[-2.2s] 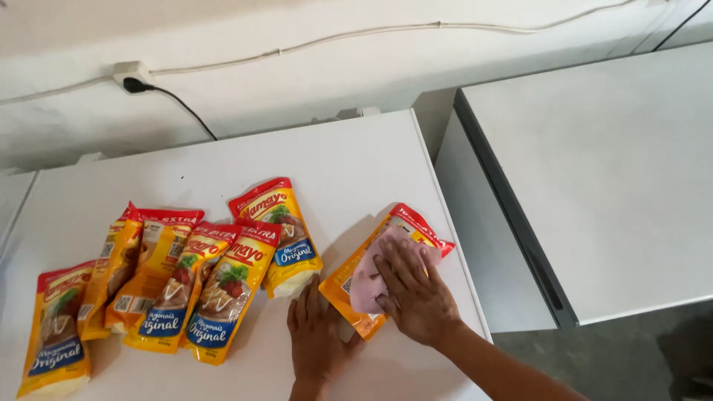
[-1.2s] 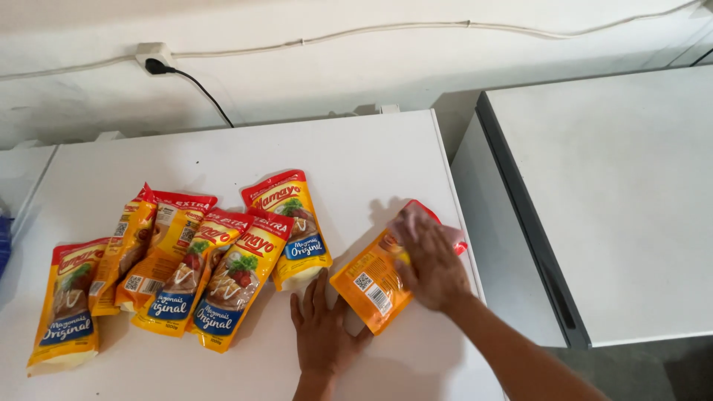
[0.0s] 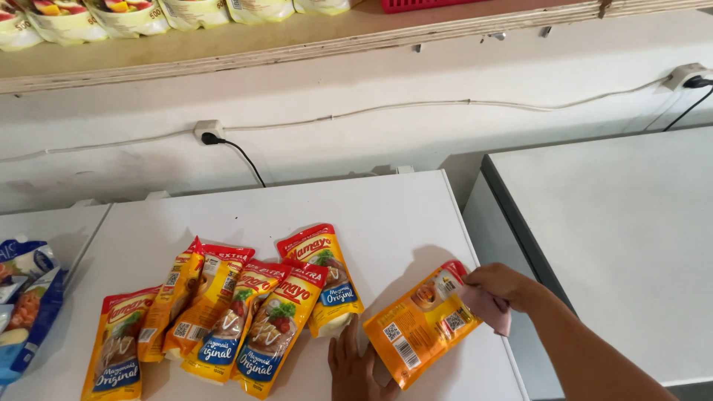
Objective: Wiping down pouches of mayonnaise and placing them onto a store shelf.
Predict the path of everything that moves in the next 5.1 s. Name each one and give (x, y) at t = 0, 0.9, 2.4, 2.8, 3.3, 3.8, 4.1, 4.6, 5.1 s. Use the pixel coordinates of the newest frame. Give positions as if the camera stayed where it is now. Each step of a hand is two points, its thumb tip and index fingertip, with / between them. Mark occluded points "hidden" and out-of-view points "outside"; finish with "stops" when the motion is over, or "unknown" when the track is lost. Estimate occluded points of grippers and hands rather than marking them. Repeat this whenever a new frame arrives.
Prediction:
pink wiping cloth: (488, 307) (442, 334) outside outside outside outside outside outside outside
yellow Mamayo mayonnaise pouch: (424, 323) (390, 310) outside hidden outside outside outside outside outside
left hand: (402, 376)/(379, 325) (415, 346)/(411, 320) outside unknown
right hand: (465, 273)/(462, 282) (457, 273)/(441, 299) outside unknown

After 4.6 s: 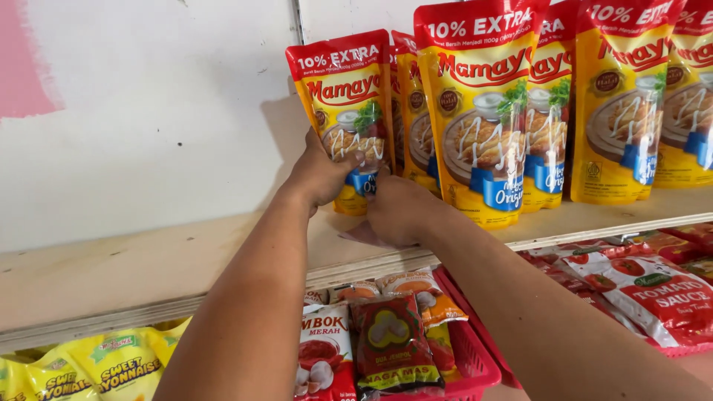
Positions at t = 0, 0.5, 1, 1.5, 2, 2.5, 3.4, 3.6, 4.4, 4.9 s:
pink wiping cloth: (365, 234) (372, 232) (356, 231) outside outside outside outside outside outside outside
yellow Mamayo mayonnaise pouch: (348, 120) (353, 122) (347, 139) hidden hidden hidden hidden hidden hidden hidden
left hand: (361, 156)/(325, 128) (369, 180)/(314, 138) (346, 276)/(349, 232) outside outside outside outside outside outside outside
right hand: (366, 210)/(378, 182) (381, 206)/(383, 191) (365, 239)/(371, 232) outside outside outside outside outside outside outside

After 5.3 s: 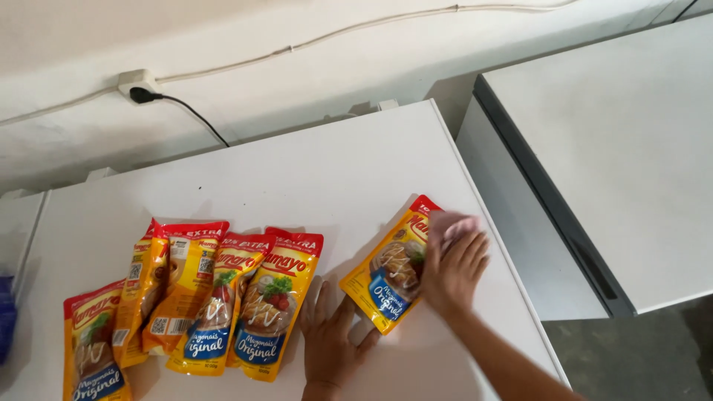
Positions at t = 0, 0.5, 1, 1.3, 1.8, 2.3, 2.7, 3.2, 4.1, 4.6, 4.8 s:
pink wiping cloth: (450, 231) (446, 226) (406, 230) (387, 238) (422, 209) (454, 221) (406, 228) (409, 220) (443, 237) (394, 251) (398, 247)
yellow Mamayo mayonnaise pouch: (400, 267) (398, 269) (399, 269) (397, 268) (396, 270) (397, 265) (398, 267) (398, 269) (404, 286) (401, 277) (402, 279)
left hand: (377, 328)/(353, 290) (373, 327)/(346, 291) (373, 331)/(343, 287) (374, 331)/(342, 288) (378, 328)/(347, 288) (381, 327)/(347, 287) (379, 328)/(345, 288) (380, 330)/(348, 288) (340, 302)/(355, 309) (355, 313)/(358, 298) (373, 323)/(352, 301)
right hand: (431, 243)/(470, 228) (413, 241)/(446, 214) (390, 261)/(401, 223) (392, 255)/(384, 234) (414, 232)/(416, 205) (431, 243)/(453, 211) (402, 246)/(401, 217) (403, 244)/(399, 219) (444, 217)/(448, 217) (372, 287)/(378, 257) (375, 288)/(366, 271)

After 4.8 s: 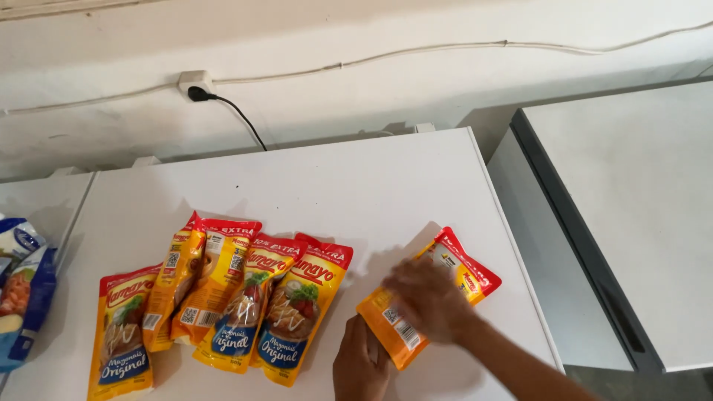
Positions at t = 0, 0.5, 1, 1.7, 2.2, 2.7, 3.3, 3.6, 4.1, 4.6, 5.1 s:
pink wiping cloth: (423, 264) (432, 256) (440, 248) (449, 299) (468, 284) (458, 347) hidden hidden hidden hidden hidden
yellow Mamayo mayonnaise pouch: (426, 296) (422, 295) (415, 298) (425, 281) (425, 286) (432, 291) (547, 277) (514, 280) (535, 264) outside hidden
left hand: (388, 336)/(370, 311) (376, 334)/(364, 306) (372, 335)/(362, 307) (390, 332)/(366, 299) (398, 339)/(368, 304) (383, 310)/(378, 321) (518, 328)/(508, 331) (520, 287)/(519, 283) (553, 291)/(520, 266) outside unknown
right hand: (397, 302)/(389, 284) (402, 279)/(412, 265) (437, 257)/(439, 244) (397, 305)/(451, 286) (408, 283)/(457, 255) (482, 306)/(457, 316) (567, 221)/(489, 230) (515, 243)/(481, 235) (564, 182)/(531, 205) outside unknown

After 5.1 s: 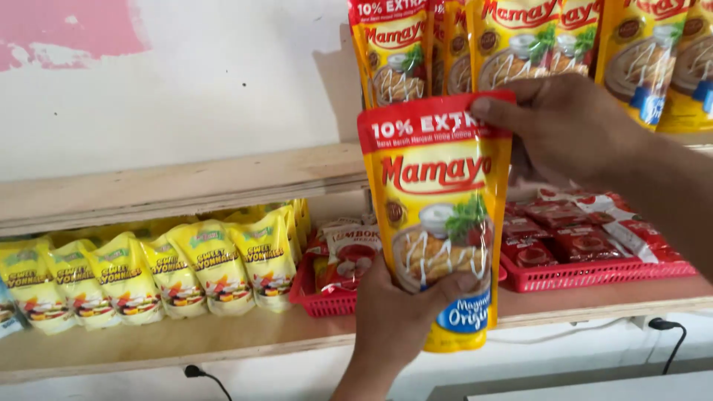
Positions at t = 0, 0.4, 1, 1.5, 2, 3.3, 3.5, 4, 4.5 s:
pink wiping cloth: (524, 167) hidden hidden hidden hidden hidden outside hidden hidden
yellow Mamayo mayonnaise pouch: (438, 223) (438, 43) (417, 37) (407, 42) (411, 39) (419, 82) (419, 82) hidden hidden
left hand: (469, 279)/(444, 243) (468, 83)/(450, 75) (445, 62)/(430, 63) (434, 68)/(420, 65) (428, 96)/(384, 78) (360, 306)/(362, 283) outside outside outside
right hand: (481, 101)/(459, 117) outside outside (424, 120)/(444, 109) (422, 119)/(442, 104) (376, 304)/(371, 262) outside/(326, 379) outside outside

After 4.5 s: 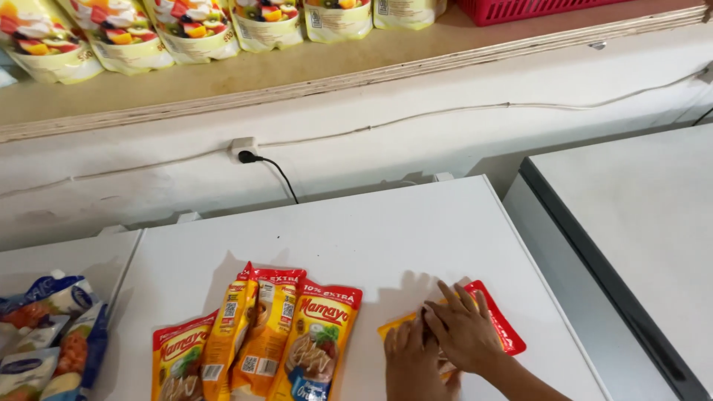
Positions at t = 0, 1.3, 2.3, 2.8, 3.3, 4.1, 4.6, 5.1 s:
pink wiping cloth: hidden (450, 308) (468, 318) (461, 326) (454, 296) hidden hidden (401, 338)
yellow Mamayo mayonnaise pouch: (457, 332) (472, 319) (474, 312) (471, 307) (466, 308) (468, 311) (456, 334) (455, 327)
left hand: (454, 368)/(432, 319) (429, 370)/(414, 324) (420, 358)/(416, 318) (427, 359)/(415, 314) (430, 363)/(412, 321) (416, 327)/(414, 329) (385, 343)/(402, 357) (389, 342)/(406, 346)
right hand: (431, 322)/(429, 303) (416, 336)/(410, 311) (438, 335)/(477, 313) (434, 343)/(475, 316) (448, 319)/(445, 289) (528, 273)/(526, 290) (421, 356)/(411, 325) (415, 372)/(399, 338)

